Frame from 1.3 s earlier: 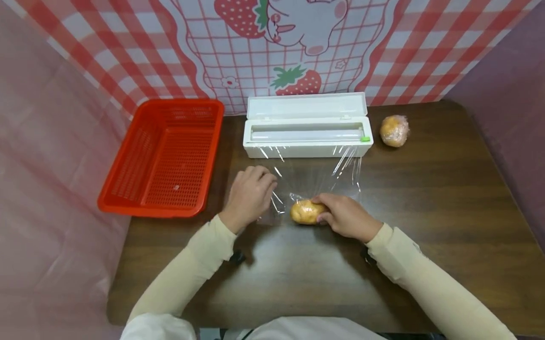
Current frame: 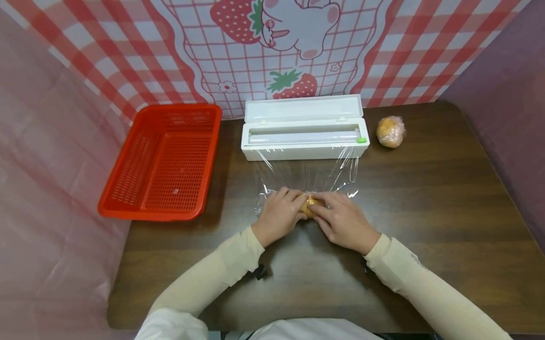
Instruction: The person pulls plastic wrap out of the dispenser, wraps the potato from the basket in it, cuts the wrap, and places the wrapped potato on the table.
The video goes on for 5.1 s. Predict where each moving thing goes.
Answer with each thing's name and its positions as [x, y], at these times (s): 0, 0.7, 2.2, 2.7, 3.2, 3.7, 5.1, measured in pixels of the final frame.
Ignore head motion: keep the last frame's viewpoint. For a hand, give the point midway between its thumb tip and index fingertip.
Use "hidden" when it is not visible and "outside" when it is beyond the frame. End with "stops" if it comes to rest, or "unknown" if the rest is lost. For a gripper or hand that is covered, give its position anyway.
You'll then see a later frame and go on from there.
yellow oval potato: [309, 205] [305, 199] [308, 186] [314, 192] [306, 199] stops
clear plastic wrap sheet: [307, 179] [306, 177] [317, 181] [328, 184] [327, 194] stops
left hand: [313, 206] [311, 196] [310, 186] [324, 189] [367, 149] [368, 151] [323, 152]
right hand: [316, 211] [315, 203] [343, 158] [358, 147] [368, 146] [368, 151] [360, 154]

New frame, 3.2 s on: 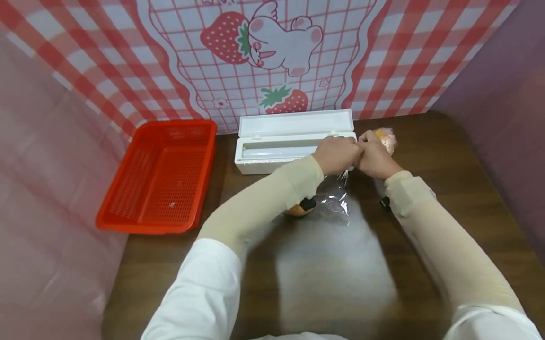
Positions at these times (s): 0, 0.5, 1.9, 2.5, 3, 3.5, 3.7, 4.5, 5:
clear plastic wrap sheet: [328, 198] [328, 198] [328, 198] [328, 198] [328, 198] [328, 198] [298, 208] [293, 211] [282, 200]
left hand: [356, 160] [358, 161] [314, 163] [275, 163] [244, 163] [258, 166] [300, 197] [307, 208] [299, 209]
right hand: [358, 157] [358, 162] [350, 164] [350, 162] [350, 161] [350, 159] [349, 160] [339, 165] [301, 208]

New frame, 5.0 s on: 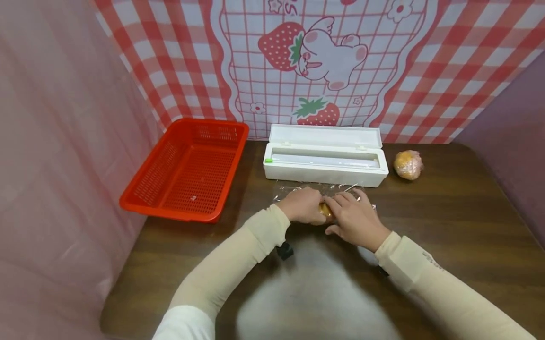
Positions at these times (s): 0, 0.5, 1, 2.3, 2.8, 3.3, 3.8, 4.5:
clear plastic wrap sheet: [325, 194] [324, 194] [320, 196] [316, 203] [319, 206] [319, 206] [319, 208] [324, 210]
left hand: [327, 215] [332, 200] [324, 213] [318, 207] stops
right hand: [329, 214] [328, 209] [326, 206] [319, 206] [319, 207] [323, 205] [325, 210] [328, 203]

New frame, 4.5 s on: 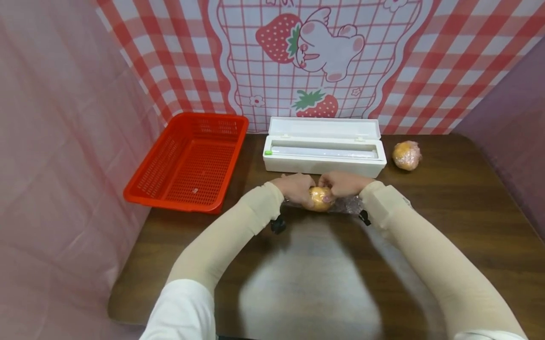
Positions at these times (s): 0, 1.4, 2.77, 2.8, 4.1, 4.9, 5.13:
yellow oval potato: [318, 198] [315, 195] [320, 189] [320, 189] [325, 183] [324, 175] [321, 177]
clear plastic wrap sheet: [320, 198] [315, 195] [320, 189] [320, 189] [325, 183] [324, 175] [321, 177]
left hand: [315, 202] [311, 201] [316, 185] [315, 185] [327, 205] [336, 202] [334, 205]
right hand: [326, 194] [326, 200] [333, 194] [333, 194] [343, 175] [333, 165] [327, 170]

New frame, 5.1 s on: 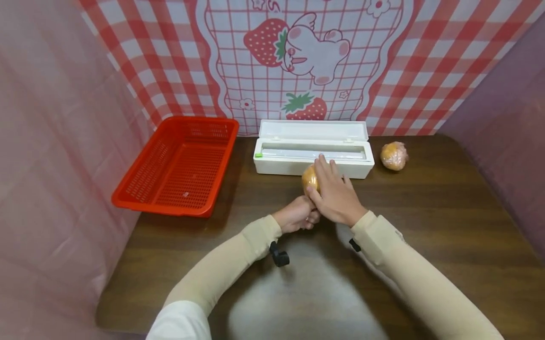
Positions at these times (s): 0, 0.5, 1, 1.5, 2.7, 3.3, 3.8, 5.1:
yellow oval potato: [311, 178] [317, 179] [324, 183] [320, 184] [321, 188] [318, 197] [320, 197] [312, 190]
clear plastic wrap sheet: [311, 178] [317, 179] [323, 185] [321, 182] [321, 188] [318, 197] [320, 197] [311, 189]
left hand: [324, 205] [328, 197] [339, 204] [332, 192] [311, 166] [328, 174] [323, 174] [308, 168]

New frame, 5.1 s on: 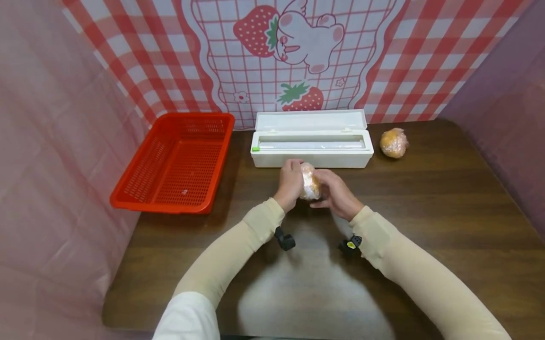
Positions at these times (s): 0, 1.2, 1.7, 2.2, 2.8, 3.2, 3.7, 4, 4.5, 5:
yellow oval potato: [310, 182] [339, 161] [371, 145] [406, 134] [423, 139] [422, 144] [421, 145] [421, 146] [426, 140] [426, 140]
clear plastic wrap sheet: [309, 182] [340, 161] [372, 145] [407, 134] [423, 139] [422, 144] [421, 145] [421, 146] [426, 140] [426, 140]
left hand: [305, 161] [304, 165] [303, 168] [304, 170] [304, 173] [302, 174] [304, 177] stops
right hand: [317, 171] [350, 159] [383, 145] [416, 135] [434, 141] [433, 144] [433, 146] [434, 143] [391, 139] [395, 144]

